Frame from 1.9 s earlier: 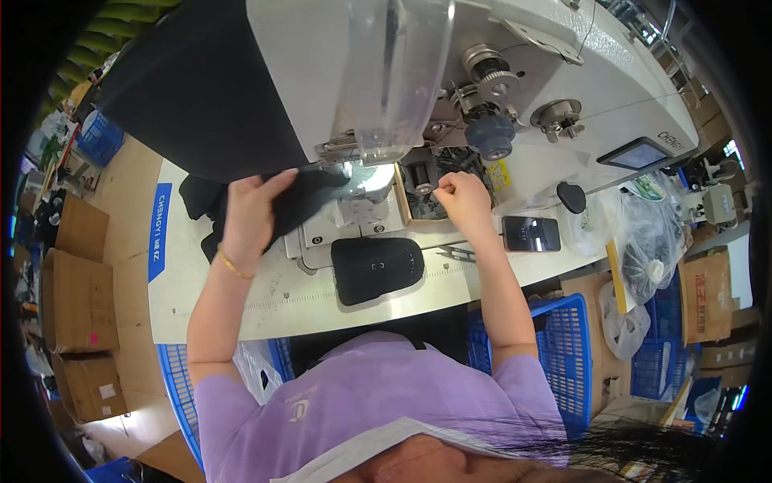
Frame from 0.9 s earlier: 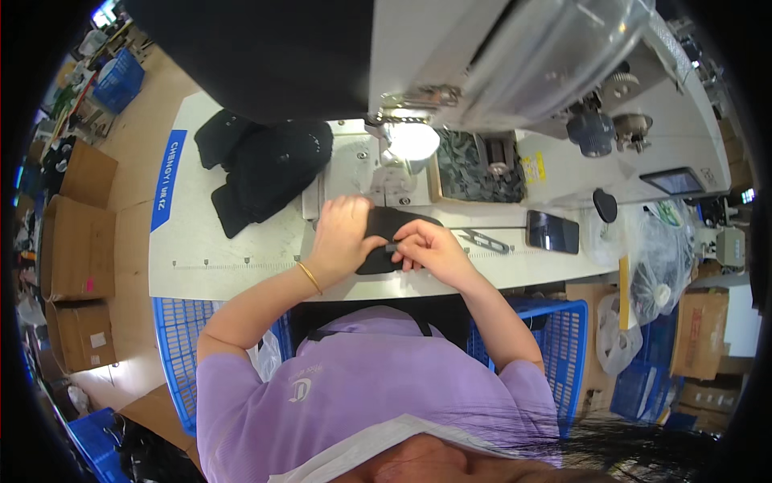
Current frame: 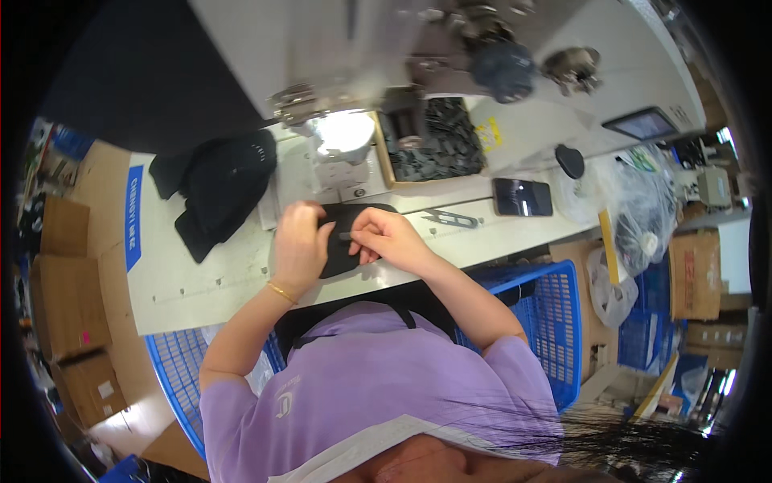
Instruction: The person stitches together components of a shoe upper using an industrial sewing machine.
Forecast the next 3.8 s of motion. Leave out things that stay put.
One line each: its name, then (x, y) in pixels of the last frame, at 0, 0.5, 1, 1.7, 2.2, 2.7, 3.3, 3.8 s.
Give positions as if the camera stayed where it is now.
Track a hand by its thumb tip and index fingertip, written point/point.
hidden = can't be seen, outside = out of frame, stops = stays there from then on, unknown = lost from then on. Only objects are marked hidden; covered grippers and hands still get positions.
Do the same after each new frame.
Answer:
black mesh shoe tongue: (343, 232) (348, 232) (331, 239) (341, 236) (349, 230) (332, 166) (332, 151) (331, 149)
small gray webbing tab: (345, 235) (352, 234) (352, 234) (341, 241) (346, 232) (334, 169) (327, 140) (322, 139)
left hand: (331, 227)/(322, 218) (335, 225)/(330, 219) (329, 219)/(321, 219) (331, 246)/(334, 242) (335, 237)/(336, 223) (323, 173)/(321, 160) (313, 140)/(312, 133) (310, 137)/(314, 132)
right hand: (357, 233)/(358, 235) (362, 231)/(362, 233) (362, 230)/(362, 234) (403, 204)/(422, 183) (385, 228)/(381, 213) (382, 152)/(383, 139) (373, 124)/(377, 123) (377, 120)/(375, 119)

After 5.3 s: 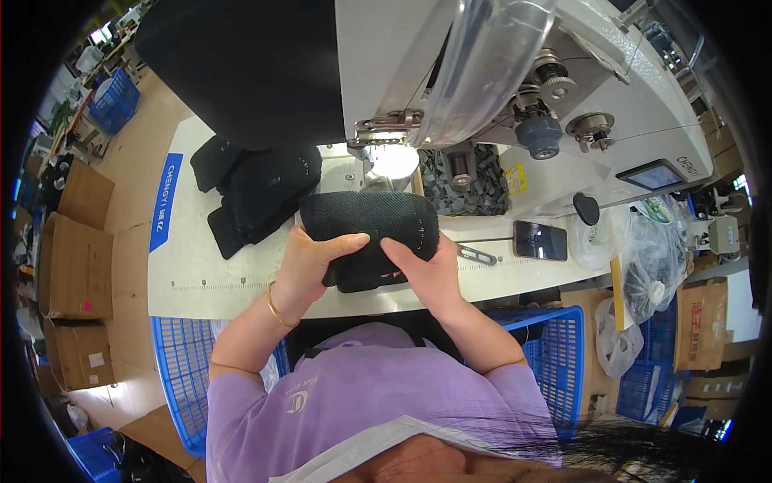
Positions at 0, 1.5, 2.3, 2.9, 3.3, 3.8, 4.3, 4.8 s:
black mesh shoe tongue: (370, 227) (378, 175) (375, 175) (287, 176) (272, 181) stops
black mesh shoe tongue: (368, 279) (368, 279) (368, 279) (368, 279) (368, 279) (368, 279) (373, 244) (378, 239)
small gray webbing tab: (373, 238) (370, 162) (370, 161) (286, 169) stops
left hand: (364, 239)/(363, 217) (357, 165)/(362, 146) (299, 140)/(314, 137) (252, 157)/(233, 146) (356, 244)/(338, 229) (361, 247)/(346, 227) (358, 236)/(358, 228) (368, 243)/(368, 234)
right hand: (390, 238)/(388, 229) (414, 163)/(412, 162) (472, 185)/(487, 158) (661, 441)/(651, 465) outside (449, 172)/(452, 162) (463, 168)/(466, 166) (397, 252)/(412, 211)

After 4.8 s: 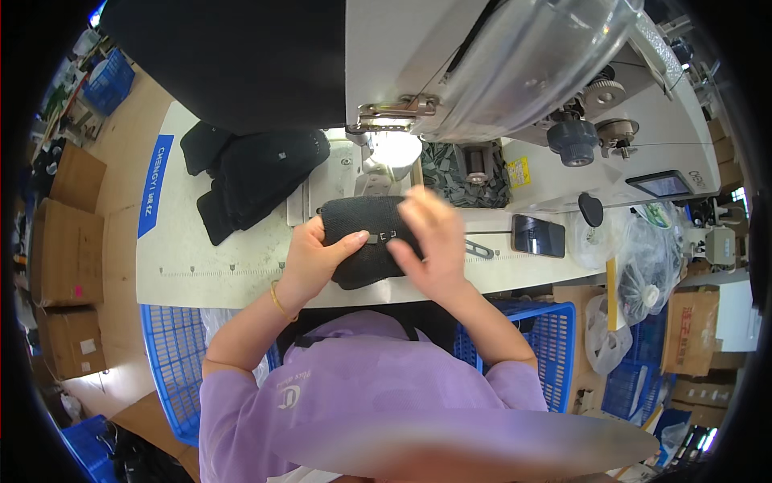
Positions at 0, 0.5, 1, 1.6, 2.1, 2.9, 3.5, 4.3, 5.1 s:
black mesh shoe tongue: (374, 233) (378, 212) (378, 176) (382, 170) (380, 165) (382, 180) (380, 181) (368, 170) (363, 167)
small gray webbing tab: (372, 239) (369, 216) (368, 167) (367, 149) (366, 159) (365, 177) (374, 182) (366, 150) (368, 145)
left hand: (363, 233)/(363, 223) (354, 217)/(354, 201) (355, 164)/(352, 152) (354, 149)/(356, 135) (348, 143)/(352, 142) (363, 186)/(366, 174) (368, 184)/(370, 174) (350, 154)/(355, 136) (304, 118)/(328, 117)
right hand: (393, 243)/(410, 202) (412, 213)/(408, 202) (414, 173)/(415, 165) (422, 147)/(420, 139) (423, 143)/(418, 140) (415, 181)/(413, 175) (409, 184)/(411, 177) (405, 171)/(407, 152) (435, 152)/(436, 145)

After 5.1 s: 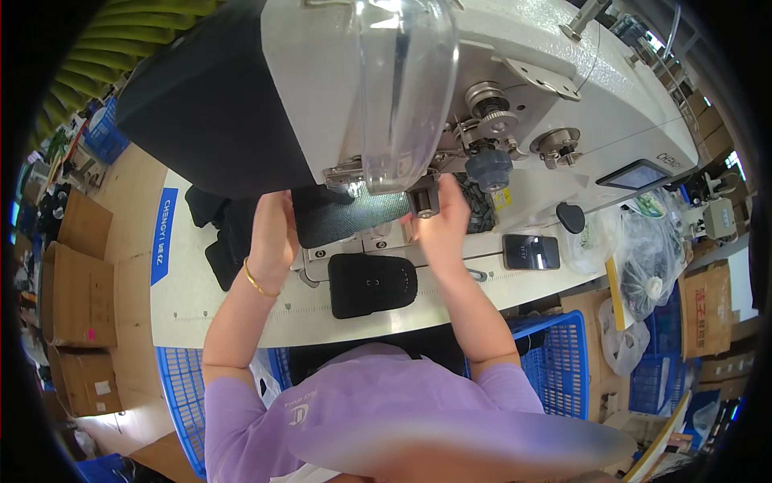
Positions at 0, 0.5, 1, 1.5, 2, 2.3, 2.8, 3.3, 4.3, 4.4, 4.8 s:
black mesh shoe tongue: (350, 211) (276, 217) stops
black mesh shoe tongue: (373, 284) (373, 284) (373, 284) (373, 284) (359, 278) (362, 270) (361, 251) (359, 215) (359, 212) (359, 212) (363, 237)
small gray webbing tab: (352, 191) (315, 204) (281, 217) stops
small gray webbing tab: hidden hidden hidden (368, 288) (368, 282) (364, 278) (364, 258) (353, 196) (347, 198) (349, 195) (363, 242)
left hand: (293, 171)/(315, 168) (269, 194)/(266, 179) (354, 283)/(338, 259) (354, 285)/(340, 258) (364, 279)/(363, 276) (354, 280)/(354, 271) (353, 260)/(352, 246) (340, 192)/(343, 188) (332, 197)/(336, 197) (337, 195)/(341, 192) (358, 242)/(361, 218)
right hand: (413, 189)/(414, 182) (431, 199)/(438, 197) (431, 204)/(434, 203) (375, 286)/(374, 287) (376, 279)/(376, 278) (404, 258)/(418, 234) (397, 249)/(395, 234) (399, 186)/(400, 181) (399, 181)/(398, 180) (398, 181)/(398, 180) (396, 232)/(398, 222)

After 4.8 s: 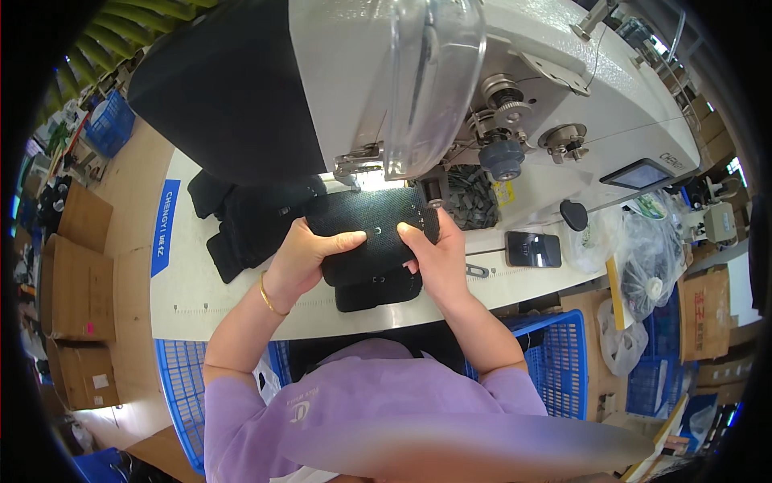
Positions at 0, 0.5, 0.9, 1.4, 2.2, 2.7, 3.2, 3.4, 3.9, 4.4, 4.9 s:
black mesh shoe tongue: (369, 228) (360, 219) (357, 205) (354, 202) (301, 209) (259, 220) stops
black mesh shoe tongue: (378, 290) (378, 290) (378, 290) (378, 290) (378, 290) (378, 290) (357, 271) (362, 265) (379, 246) (369, 216) (369, 200)
small gray webbing tab: (367, 235) (360, 221) (357, 187) (351, 185) (313, 217) (292, 237) (292, 237) (292, 237) hidden hidden hidden
small gray webbing tab: hidden hidden hidden hidden hidden (376, 280) (370, 282) (372, 277) (370, 261) (364, 227) (360, 187)
left hand: (362, 234)/(366, 212) (353, 219)/(353, 201) (345, 191)/(344, 173) (340, 182)/(340, 165) (290, 184)/(290, 180) (361, 280)/(348, 253) (366, 277)/(368, 273) (368, 282)/(368, 277) (360, 264)/(360, 250) (353, 230)/(352, 214) (348, 186)/(348, 171)
right hand: (401, 226)/(402, 216) (395, 218)/(398, 202) (392, 185)/(399, 182) (394, 185)/(401, 183) (437, 200)/(443, 198) (389, 280)/(385, 277) (379, 281)/(378, 281) (383, 277)/(385, 267) (409, 254)/(405, 249) (405, 222)/(404, 212) (401, 179)/(405, 173)

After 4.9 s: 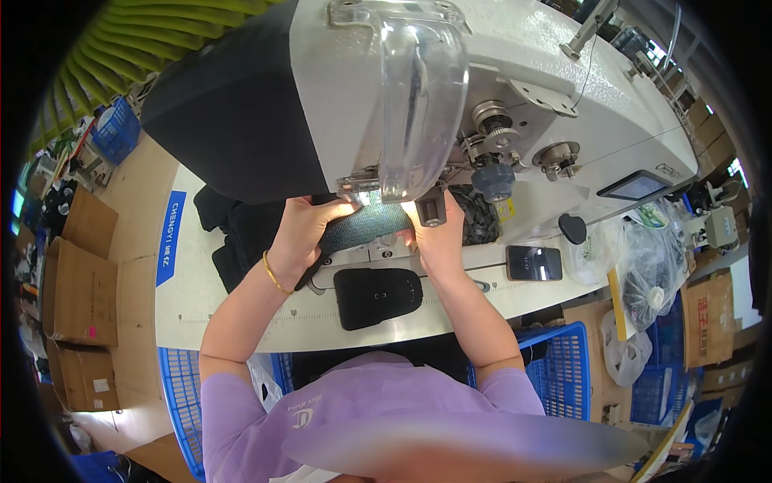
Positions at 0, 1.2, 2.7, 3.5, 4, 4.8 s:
black mesh shoe tongue: (368, 221) (370, 238) (368, 223) (356, 219) (288, 231) (288, 231)
small gray webbing tab: (363, 204) (347, 237) (360, 205) (357, 197) (287, 227) hidden
left hand: (351, 203)/(351, 188) (349, 243)/(352, 223) (350, 210)/(352, 190) (303, 180)/(321, 177) (354, 286)/(338, 268) (368, 299)/(367, 290)
right hand: (403, 196)/(406, 190) (399, 232)/(399, 219) (392, 195)/(400, 195) (457, 207)/(458, 207) (440, 221)/(446, 224) (380, 296)/(382, 290)

